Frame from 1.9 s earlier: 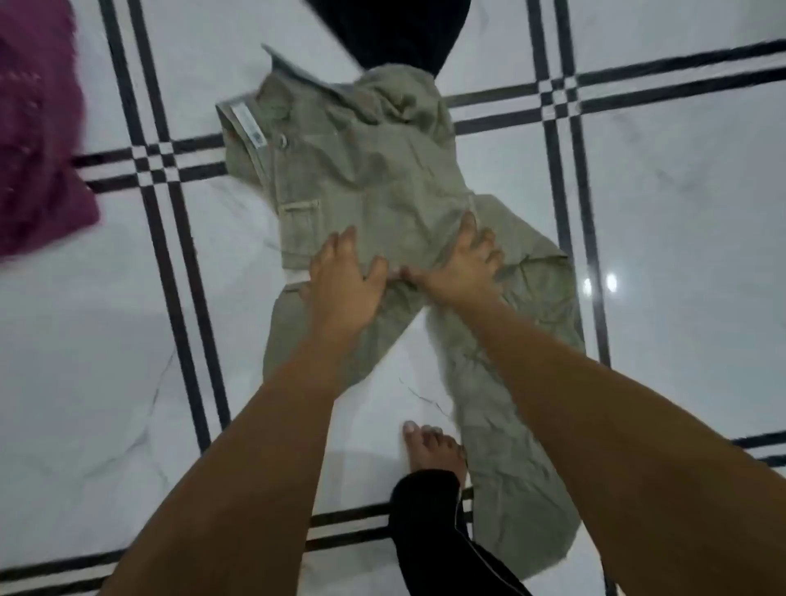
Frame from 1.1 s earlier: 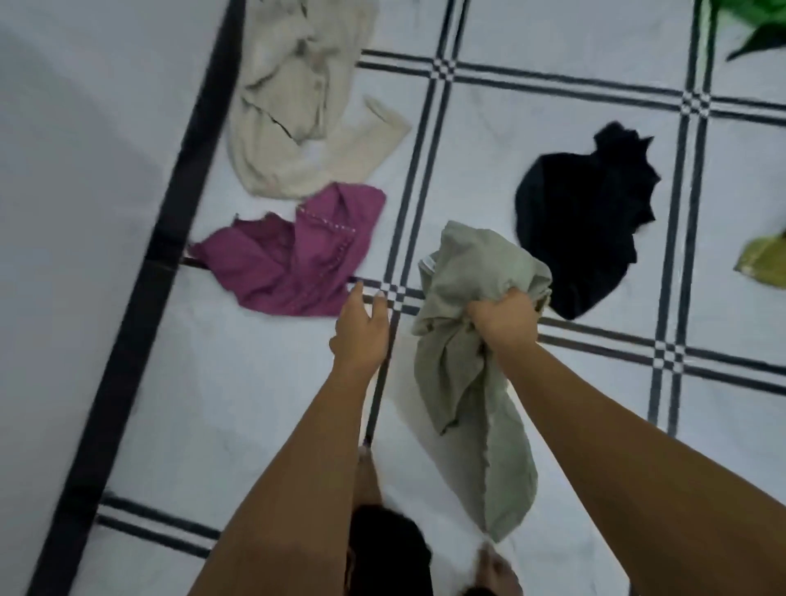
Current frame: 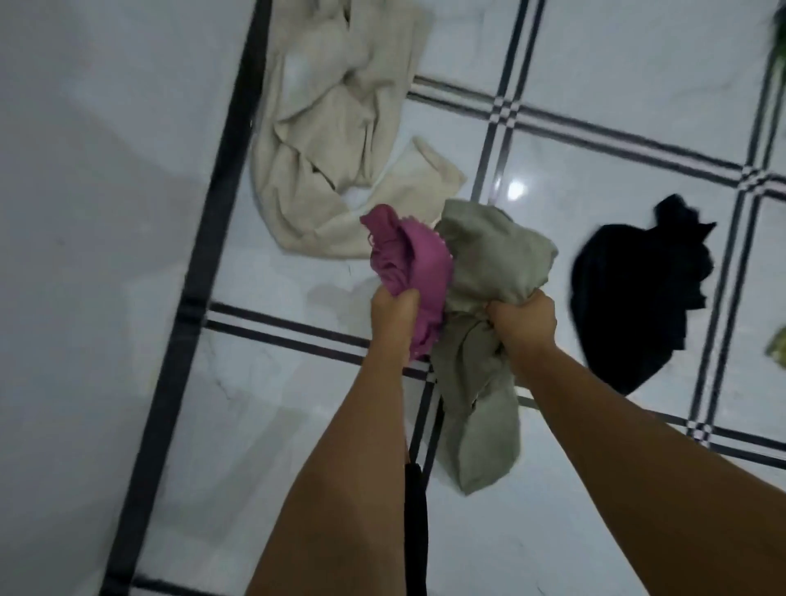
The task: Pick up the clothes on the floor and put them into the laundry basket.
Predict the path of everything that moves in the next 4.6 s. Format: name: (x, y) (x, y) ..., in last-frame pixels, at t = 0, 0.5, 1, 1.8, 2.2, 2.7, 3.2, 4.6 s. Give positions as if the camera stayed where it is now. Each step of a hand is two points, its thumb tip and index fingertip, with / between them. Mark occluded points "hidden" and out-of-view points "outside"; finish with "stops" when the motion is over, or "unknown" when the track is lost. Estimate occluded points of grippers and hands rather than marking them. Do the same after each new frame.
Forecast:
grey-green cargo pants: (485, 320) hidden hidden hidden outside outside outside outside
magenta garment: (411, 270) hidden hidden hidden outside outside outside outside

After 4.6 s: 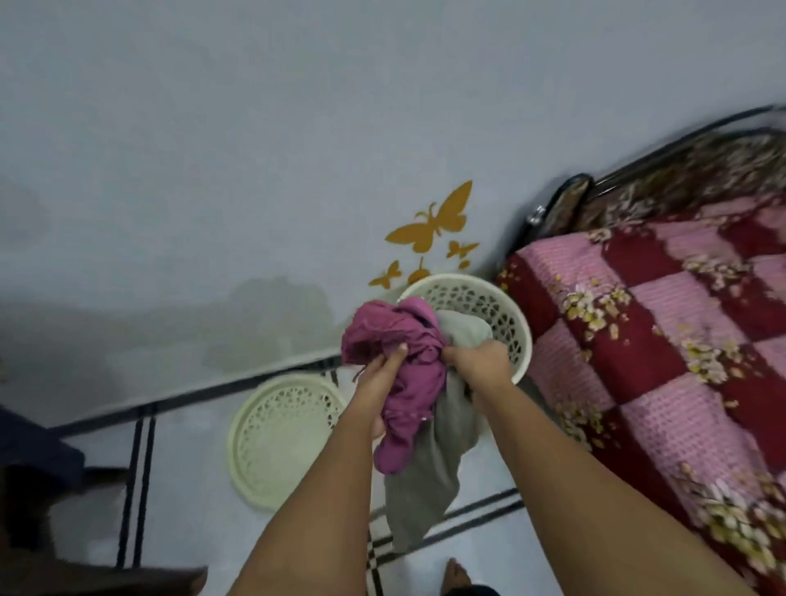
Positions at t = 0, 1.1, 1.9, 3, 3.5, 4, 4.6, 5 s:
grey-green cargo pants: (440, 430) (471, 373) (475, 368) (460, 345) (441, 341) stops
magenta garment: (402, 362) (439, 319) (433, 333) (433, 333) (433, 333) hidden hidden hidden
left hand: (411, 342)/(408, 350) (442, 332)/(438, 341) (466, 341)/(470, 345) (439, 316)/(435, 315) (434, 343)/(427, 343) (358, 512)/(343, 524) outside outside
right hand: (432, 352)/(458, 346) (470, 330)/(474, 340) (496, 348)/(505, 352) (499, 345)/(497, 346) (457, 337)/(461, 338) (378, 490)/(375, 475) outside outside

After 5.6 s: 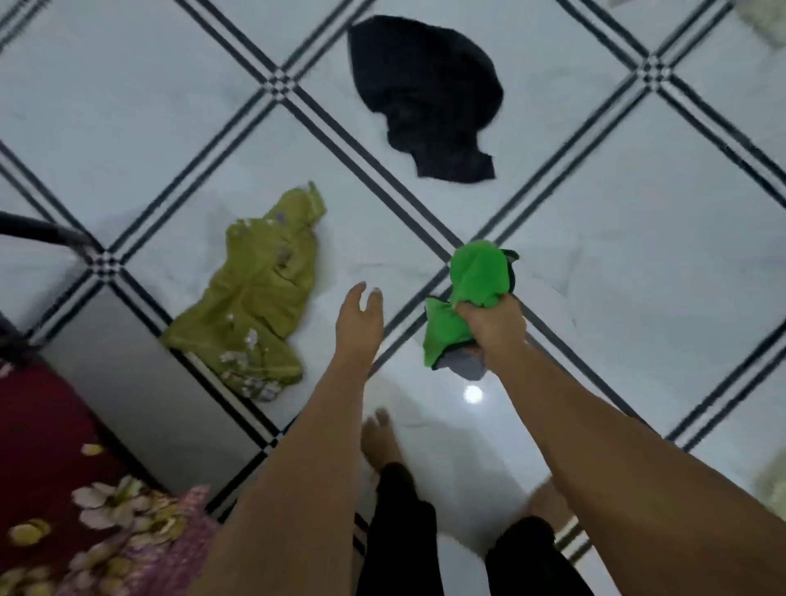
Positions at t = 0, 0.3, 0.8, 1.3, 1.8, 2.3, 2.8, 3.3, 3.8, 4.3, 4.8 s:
bright green and grey cloth: (467, 305) (323, 250) (321, 256) hidden hidden hidden outside outside stops
olive floral garment: (252, 301) (252, 301) (267, 272) (393, 80) hidden hidden outside outside stops
left hand: (376, 290)/(364, 281) (292, 275)/(275, 270) (284, 270)/(277, 275) (510, 43)/(454, 47) unknown
right hand: (455, 304)/(472, 300) (347, 259)/(370, 249) (340, 258)/(356, 252) (588, 107)/(611, 143) unknown

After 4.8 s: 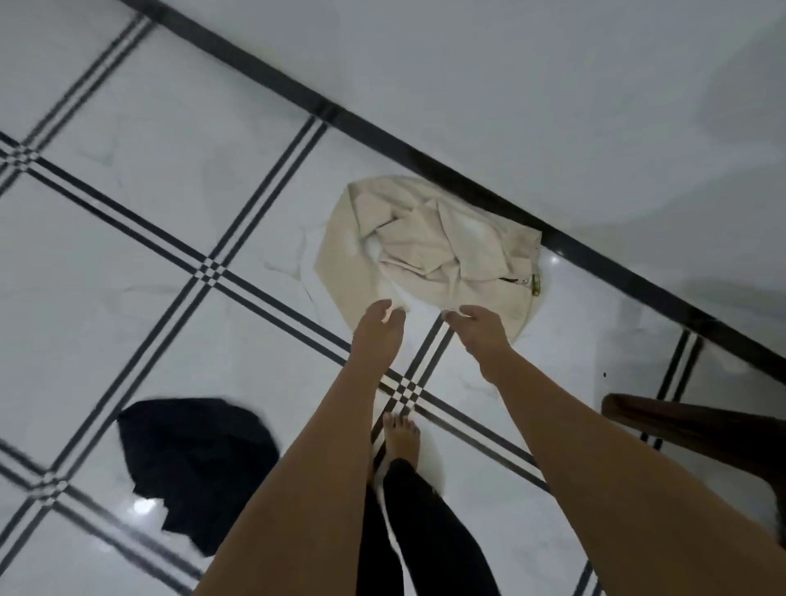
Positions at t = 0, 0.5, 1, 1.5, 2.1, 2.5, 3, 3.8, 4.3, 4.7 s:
beige trousers: (430, 252) (430, 252) (383, 260) (264, 322) (259, 345) (164, 315) hidden hidden hidden hidden
small black garment: (196, 465) (196, 465) (196, 465) (196, 465) (208, 437) (160, 369) hidden hidden hidden hidden
left hand: (398, 307)/(392, 298) (395, 268)/(384, 258) (343, 274)/(332, 268) (220, 396)/(194, 406) (221, 438)/(217, 443) (166, 381)/(158, 365) unknown
right hand: (441, 310)/(457, 309) (409, 259)/(456, 244) (403, 264)/(411, 265) (270, 338)/(283, 328) (265, 367)/(272, 350) (215, 314)/(232, 298) unknown

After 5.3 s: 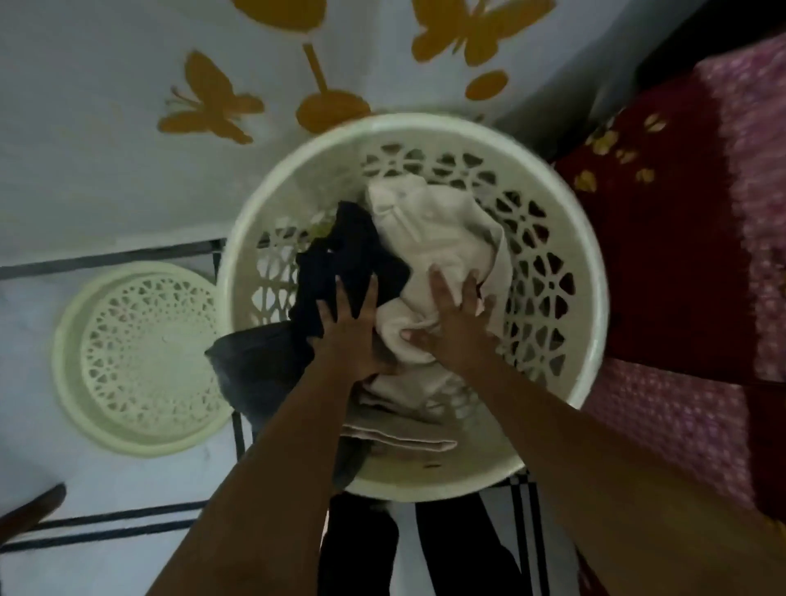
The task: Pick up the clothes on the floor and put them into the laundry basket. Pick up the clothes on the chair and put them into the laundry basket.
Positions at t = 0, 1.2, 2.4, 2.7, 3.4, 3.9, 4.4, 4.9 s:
cream laundry basket: (411, 307) (411, 307) (420, 266) (355, 315) (338, 312) stops
beige trousers: (436, 283) (425, 344) (425, 344) (425, 344) (425, 344) (425, 344) hidden hidden
small black garment: (344, 270) (305, 345) (305, 345) (305, 345) (305, 345) hidden hidden hidden
dark grey jeans: (264, 375) (296, 397) (317, 357) (317, 357) (317, 357) hidden hidden hidden
left hand: (408, 360)/(372, 272) (240, 353)/(231, 393) (317, 431)/(299, 401) (243, 517)/(229, 479) outside unknown
right hand: (400, 326)/(435, 265) (369, 390)/(395, 350) (465, 463)/(507, 440) (386, 524)/(434, 497) outside unknown

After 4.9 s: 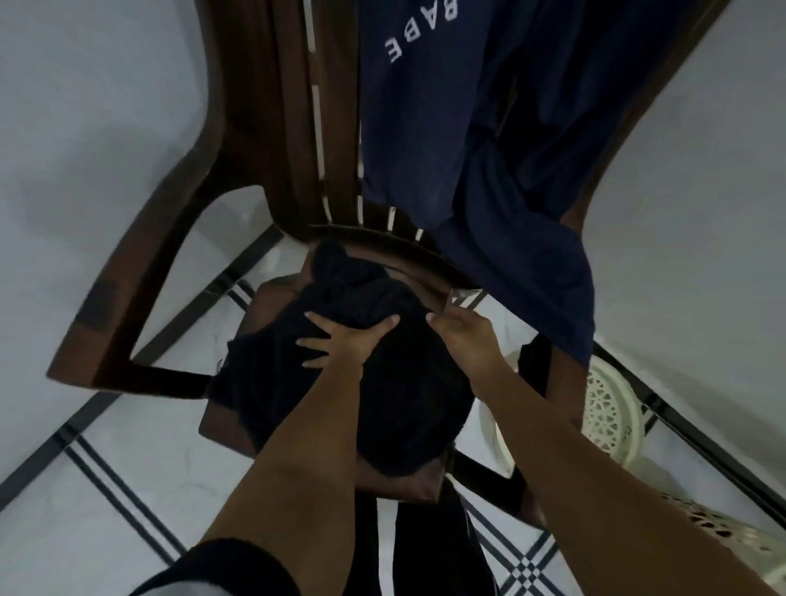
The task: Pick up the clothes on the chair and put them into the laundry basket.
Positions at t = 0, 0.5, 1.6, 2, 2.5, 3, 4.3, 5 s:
bulky black garment: (350, 362) (345, 351) (357, 149) (494, 281) outside outside (738, 580) outside
navy lettered sweatshirt: (504, 135) (504, 135) outside outside hidden hidden outside outside
left hand: (397, 316)/(306, 315) (339, 295)/(304, 289) (315, 1)/outside (524, 17)/outside unknown
right hand: (433, 318)/(431, 325) (427, 294)/(432, 286) outside (712, 96)/(664, 136) unknown

